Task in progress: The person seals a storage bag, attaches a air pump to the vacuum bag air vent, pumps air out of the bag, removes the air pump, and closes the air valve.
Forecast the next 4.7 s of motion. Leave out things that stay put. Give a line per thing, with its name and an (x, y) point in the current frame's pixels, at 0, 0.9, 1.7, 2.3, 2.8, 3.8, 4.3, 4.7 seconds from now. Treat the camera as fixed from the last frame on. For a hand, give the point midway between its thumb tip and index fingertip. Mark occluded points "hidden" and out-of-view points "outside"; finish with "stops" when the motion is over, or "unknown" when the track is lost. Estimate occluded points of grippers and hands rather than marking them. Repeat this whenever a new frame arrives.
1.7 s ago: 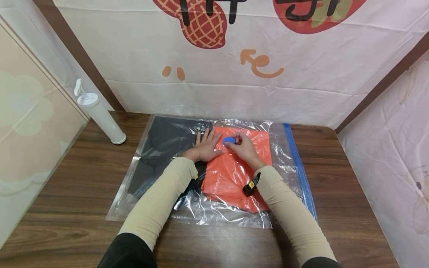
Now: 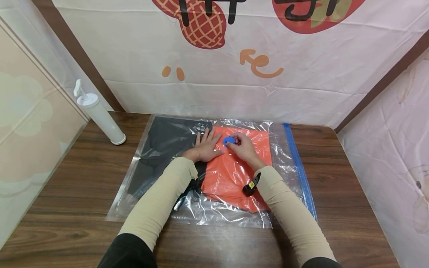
blue valve cap: (229, 140) (229, 140) (229, 140) (229, 140) (229, 139) (235, 134) (260, 128) (292, 130)
right hand: (219, 140) (220, 138) (220, 140) (220, 140) (220, 141) (225, 135) (251, 129) (281, 131)

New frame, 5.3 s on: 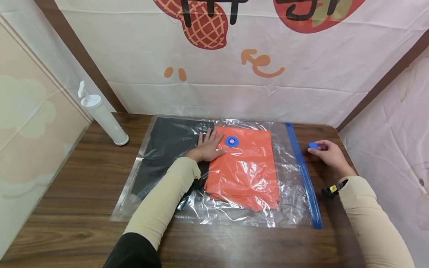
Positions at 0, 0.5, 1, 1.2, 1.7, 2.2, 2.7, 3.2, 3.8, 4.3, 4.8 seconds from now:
right hand: (302, 146) (301, 153) (301, 153) (301, 153) (299, 144) (258, 147) (241, 157) unknown

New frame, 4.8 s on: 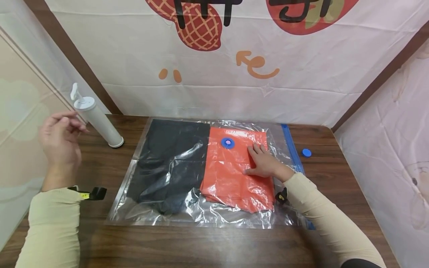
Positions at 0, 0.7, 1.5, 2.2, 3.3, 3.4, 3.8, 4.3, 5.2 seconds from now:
white hand air pump: (100, 121) (99, 121) (100, 121) (117, 113) (199, 104) (205, 105) (226, 113) (234, 121) (233, 122)
left hand: (68, 115) (85, 111) (95, 111) (112, 101) (196, 94) (203, 96) (224, 104) (234, 112) (233, 114)

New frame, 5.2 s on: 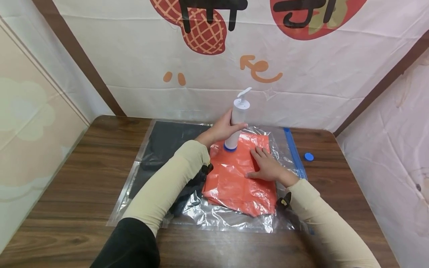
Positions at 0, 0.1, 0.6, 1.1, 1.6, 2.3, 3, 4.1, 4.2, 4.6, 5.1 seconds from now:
right hand: (240, 162) (240, 162) (238, 142) (224, 137) (224, 137) (225, 129) stops

